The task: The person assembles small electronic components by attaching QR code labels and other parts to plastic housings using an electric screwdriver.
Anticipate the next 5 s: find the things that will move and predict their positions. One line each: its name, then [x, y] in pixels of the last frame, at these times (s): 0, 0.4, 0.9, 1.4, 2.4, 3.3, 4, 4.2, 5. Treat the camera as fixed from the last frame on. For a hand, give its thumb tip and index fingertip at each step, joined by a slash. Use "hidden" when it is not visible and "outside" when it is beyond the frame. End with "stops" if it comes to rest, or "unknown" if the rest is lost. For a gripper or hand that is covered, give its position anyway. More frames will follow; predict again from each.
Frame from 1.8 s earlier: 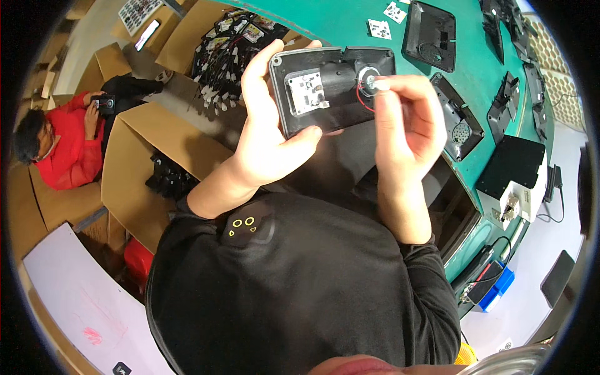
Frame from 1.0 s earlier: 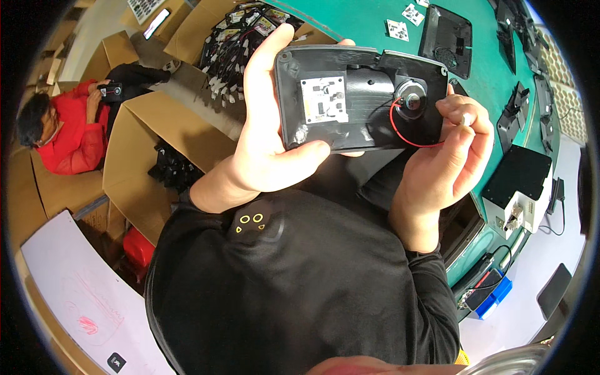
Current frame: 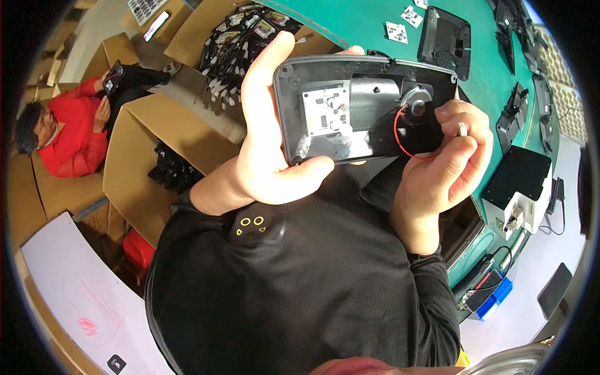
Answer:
black plastic housing with speaker and red wire: [366, 108] [362, 106] [367, 101] [342, 91] [324, 88] [342, 98] [324, 109] [294, 90] [152, 122]
left hand: [338, 161]/[277, 24] [347, 166]/[269, 25] [350, 168]/[294, 29] [331, 149]/[271, 29] [321, 139]/[259, 43] [336, 146]/[321, 58] [325, 140]/[317, 59] [289, 116]/[260, 41] [147, 136]/[143, 131]
right hand: [470, 140]/[447, 128] [456, 126]/[443, 115] [461, 118]/[439, 111] [434, 99]/[414, 99] [352, 102]/[349, 91] [341, 116]/[345, 112] [325, 112]/[332, 109] [319, 101]/[317, 79] [331, 104]/[311, 92]

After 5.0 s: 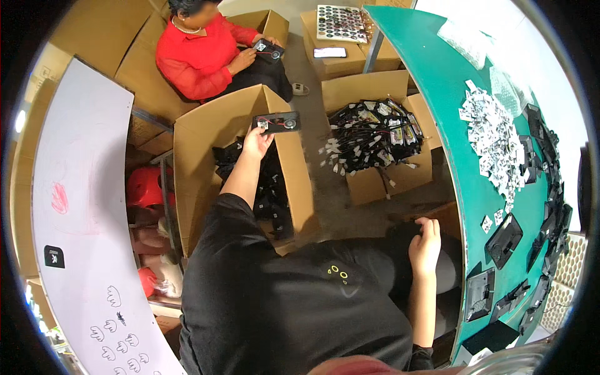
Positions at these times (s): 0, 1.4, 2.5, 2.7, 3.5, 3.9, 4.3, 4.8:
black plastic housing with speaker and red wire: [276, 123] [279, 92] [279, 97] [278, 99] [345, 142] [364, 160] [368, 160] [369, 159]
left hand: [264, 129]/[262, 120] [265, 100]/[262, 93] [267, 101]/[267, 96] [264, 103]/[265, 101] [321, 127]/[328, 111] [351, 138]/[359, 128] [357, 138]/[365, 131] [358, 135]/[366, 131]
right hand: [424, 238]/[421, 223] [421, 237]/[419, 229] [418, 238]/[417, 233] [417, 237]/[416, 232] [385, 181]/[400, 160] [380, 169]/[385, 155] stops

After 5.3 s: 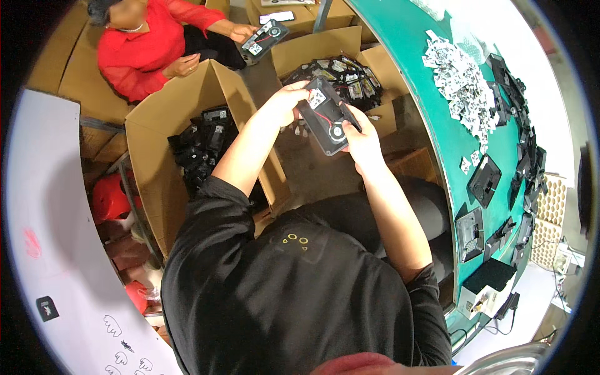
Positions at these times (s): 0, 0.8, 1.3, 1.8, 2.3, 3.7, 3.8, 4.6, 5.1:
black plastic housing with speaker and red wire: [327, 115] [254, 80] [247, 72] [245, 52] [228, 51] hidden hidden hidden hidden
left hand: [312, 93]/[319, 85] [233, 84]/[236, 78] [231, 78]/[231, 74] [230, 63]/[224, 57] [211, 62]/[214, 65] [243, 125]/[232, 124] [243, 125]/[231, 124] [342, 133]/[352, 113] [461, 212]/[476, 203]
right hand: [344, 122]/[341, 106] [379, 164]/[378, 147] [381, 189]/[379, 180] [382, 191]/[383, 181] [381, 191]/[381, 182] [384, 197]/[388, 192] [384, 196]/[387, 192] [433, 249]/[434, 242] [445, 329]/[454, 327]

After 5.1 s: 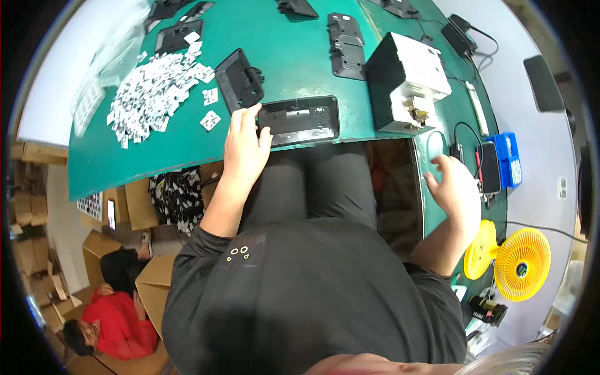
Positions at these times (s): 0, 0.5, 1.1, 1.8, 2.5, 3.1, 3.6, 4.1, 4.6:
black plastic housing: [298, 121] [298, 121] [298, 121] [298, 121] [298, 121] [298, 121] [298, 121] [319, 120] [315, 124]
black electric screwdriver: [457, 155] [458, 167] [496, 109] [503, 142] [473, 113] [442, 116] [437, 122] [391, 118] [354, 115]
small white circuit board: [210, 120] [210, 120] [210, 120] [210, 120] [210, 120] [211, 120] [231, 131] [289, 128] [301, 123]
left hand: [267, 130]/[260, 107] [270, 136]/[264, 113] [258, 113]/[246, 90] [435, 70]/[429, 59] [322, 71]/[332, 50] [217, 133]/[204, 119] [231, 138]/[221, 122] [282, 131]/[276, 122] [295, 127]/[291, 120]
right hand: [429, 181]/[435, 164] [453, 175]/[468, 165] [488, 91]/[506, 82] [503, 118]/[521, 122] [460, 98]/[478, 89] [454, 103]/[468, 75] [442, 104]/[462, 82] [381, 107]/[367, 106] [318, 115]/[346, 81]

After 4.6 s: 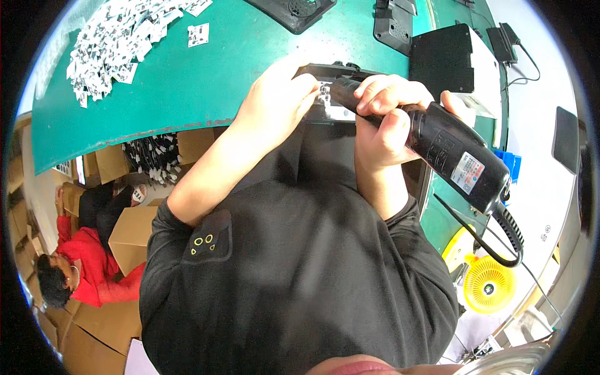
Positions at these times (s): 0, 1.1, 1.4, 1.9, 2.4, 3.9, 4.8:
black plastic housing: [337, 94] [188, 156] [142, 244] hidden hidden hidden hidden
black plastic housing: [292, 8] [292, 8] [292, 8] [292, 8] [292, 8] [302, 66] [295, 78]
black electric screwdriver: [427, 136] [532, 185] [520, 155] [477, 92] [341, 25] [482, 155] [386, 76]
small white circuit board: [324, 95] [164, 156] hidden hidden hidden hidden hidden
small white circuit board: [198, 35] [198, 35] [198, 35] [198, 35] [198, 35] [269, 64] [279, 82]
left hand: [312, 94]/[309, 84] [147, 160]/[147, 143] [124, 206]/[125, 194] [139, 227]/[134, 223] [135, 182]/[127, 183] [256, 57]/[255, 48] [267, 83]/[264, 73]
right hand: [379, 117]/[431, 84] [534, 156]/[553, 162] [514, 128]/[532, 136] [457, 78]/[476, 55] [321, 29]/[325, 24] [471, 144]/[507, 97] [316, 60]/[378, 4]

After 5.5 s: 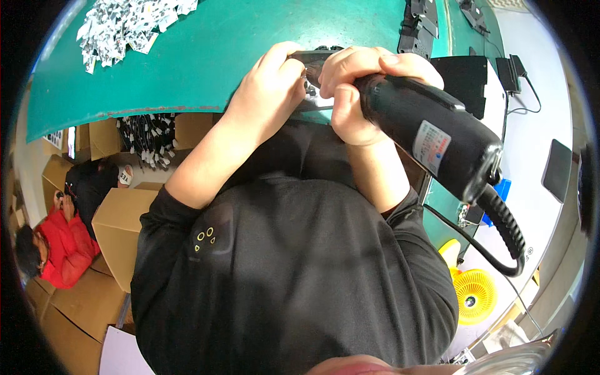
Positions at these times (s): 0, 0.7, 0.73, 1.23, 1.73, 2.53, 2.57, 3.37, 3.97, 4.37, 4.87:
black plastic housing: [314, 80] [111, 213] [115, 209] hidden hidden hidden hidden hidden hidden hidden hidden
black plastic housing: outside outside outside outside outside outside hidden [333, 100] stops
black electric screwdriver: [408, 117] [526, 205] [526, 199] [511, 198] [509, 216] [503, 221] [503, 220] [497, 216] [495, 209] [493, 200] [490, 184]
small white circuit board: hidden hidden hidden hidden hidden hidden hidden hidden [149, 27] [193, 67] [257, 103]
left hand: [299, 81]/[299, 71] [121, 207]/[128, 188] [123, 210]/[129, 190] [135, 223]/[135, 220] [103, 169]/[92, 165] unknown
right hand: [323, 82]/[378, 56] [530, 187]/[543, 190] [528, 180]/[541, 183] [511, 177]/[528, 177] [516, 206]/[531, 199] [507, 207]/[524, 202] [507, 207]/[524, 202] [499, 206]/[521, 190] [496, 198]/[520, 182] [495, 193]/[521, 171] [490, 176]/[514, 150]

